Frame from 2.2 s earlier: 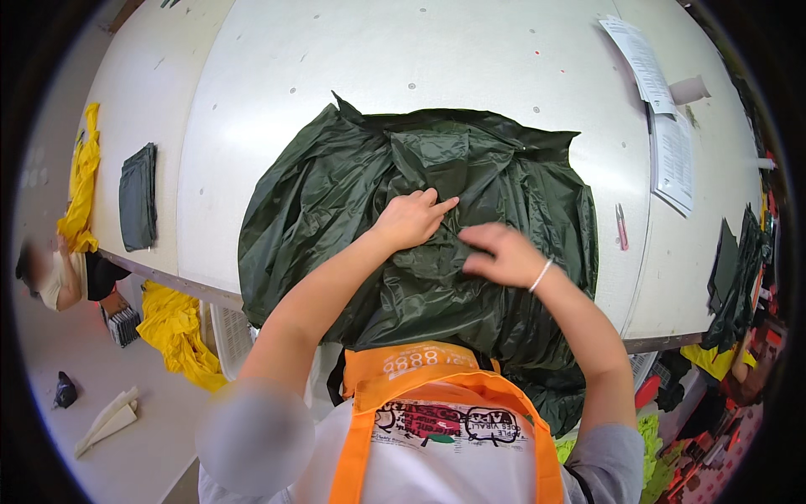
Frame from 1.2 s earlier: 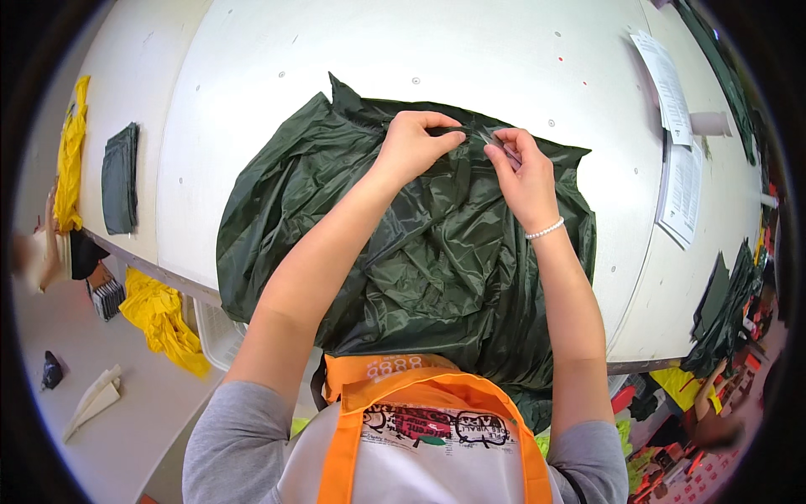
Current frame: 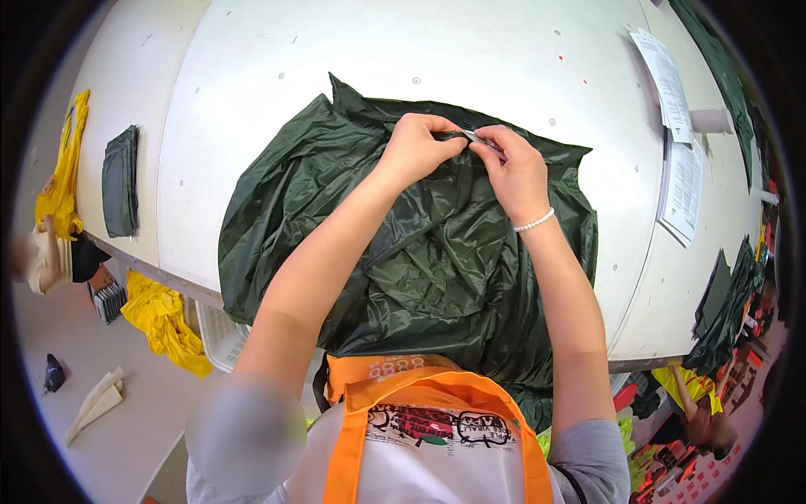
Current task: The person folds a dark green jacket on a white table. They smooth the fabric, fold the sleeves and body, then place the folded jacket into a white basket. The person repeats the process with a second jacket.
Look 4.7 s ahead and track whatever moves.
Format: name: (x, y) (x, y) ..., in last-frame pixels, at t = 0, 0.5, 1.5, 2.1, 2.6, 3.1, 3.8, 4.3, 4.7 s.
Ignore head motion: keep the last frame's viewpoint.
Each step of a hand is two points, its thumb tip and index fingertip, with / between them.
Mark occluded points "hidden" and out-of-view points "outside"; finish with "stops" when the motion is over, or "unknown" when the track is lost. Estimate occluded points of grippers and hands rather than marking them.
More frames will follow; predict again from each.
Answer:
pink thread snips: (485, 144) (630, 245) (619, 276) stops
left hand: (461, 143)/(458, 136) (434, 218)/(449, 189) (429, 257)/(446, 230) (424, 235)/(426, 217) (419, 223)/(423, 213) (423, 213)/(430, 198) (428, 179)/(435, 158) (434, 152)/(432, 136) (428, 121)/(426, 112)
right hand: (474, 146)/(483, 135) (624, 240)/(632, 240) (451, 219)/(466, 220) (436, 223)/(450, 220) (429, 233)/(435, 220) (441, 210)/(447, 193) (448, 185)/(450, 169) (456, 175)/(456, 158) (458, 173)/(455, 159)

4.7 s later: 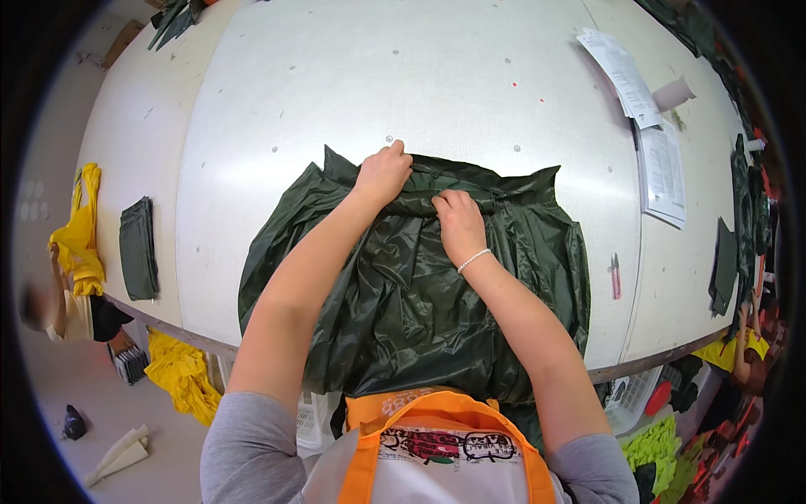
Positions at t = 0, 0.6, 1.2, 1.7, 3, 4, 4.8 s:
dark green jacket: (416, 277) (419, 273) (416, 268) (430, 275) (446, 274) (442, 274) (414, 280)
left hand: (408, 172)/(405, 164) (405, 162)/(400, 156) (445, 207)/(444, 170) (485, 204)/(484, 176) (374, 157)/(365, 166) (387, 153)/(380, 163) (336, 192)/(327, 189)
right hand: (441, 214)/(437, 202) (441, 194)/(442, 184) (455, 171)/(465, 158) (507, 186)/(508, 175) (516, 191)/(518, 189) (521, 191)/(523, 189) (608, 280)/(615, 277)

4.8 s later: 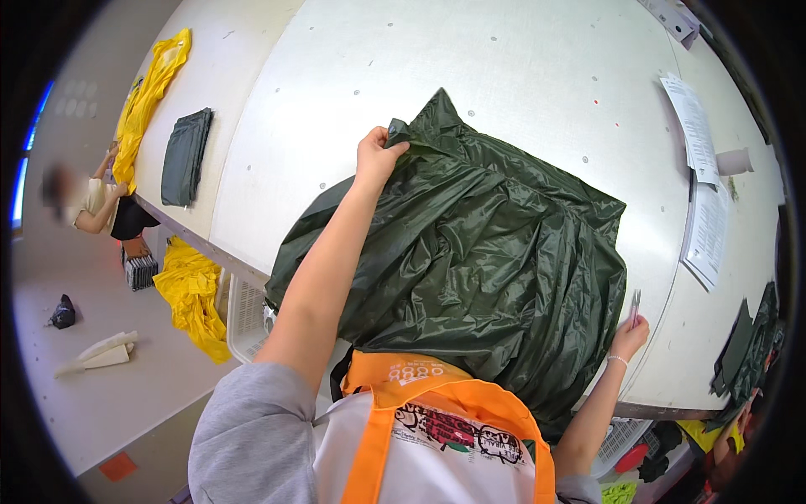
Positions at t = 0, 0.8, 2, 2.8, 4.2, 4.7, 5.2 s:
dark green jacket: (460, 252) (440, 341) (439, 364) (439, 362) (438, 351) stops
pink thread snips: (633, 311) (501, 275) (464, 343) (494, 334) (459, 304) (466, 301) (468, 304)
left hand: (410, 146)/(402, 141) (457, 285)/(454, 269) (451, 302)/(456, 294) (457, 310)/(458, 300) (434, 266)/(441, 261) (435, 261)/(443, 259) (451, 266)/(450, 261)
right hand: (631, 317)/(638, 317) (476, 250)/(479, 249) (467, 312)/(482, 310) (478, 295)/(483, 290) (451, 280)/(480, 268) (464, 278)/(490, 263) (462, 274)/(491, 258)

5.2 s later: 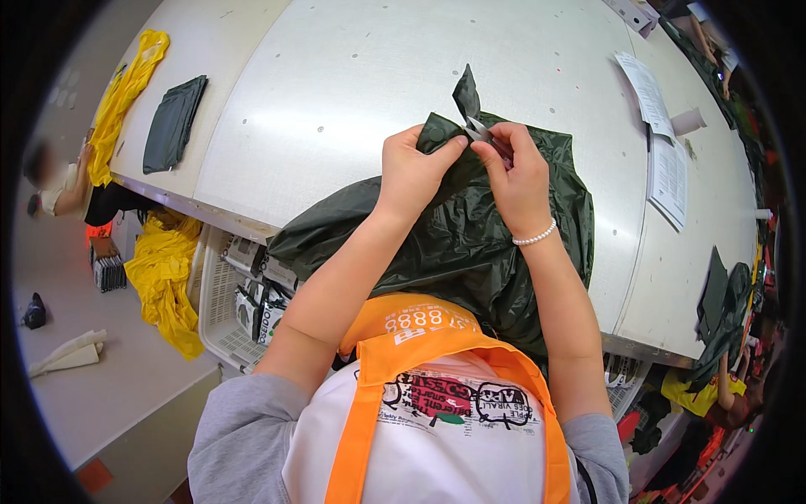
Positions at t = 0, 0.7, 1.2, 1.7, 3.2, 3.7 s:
dark green jacket: (453, 233) (463, 231) (485, 204) (488, 207) (549, 203) (555, 202)
pink thread snips: (489, 140) (492, 146) (547, 147) (575, 179) (615, 175) (619, 172)
left hand: (461, 141)/(458, 142) (460, 147)/(456, 141) (411, 108)/(387, 88) (555, 155)/(554, 121) (601, 147)/(595, 148) (607, 159)/(599, 154)
right hand: (472, 146)/(493, 136) (480, 147)/(500, 144) (535, 143)/(550, 144) (571, 186)/(572, 185) (612, 170)/(610, 174) (613, 165)/(609, 169)

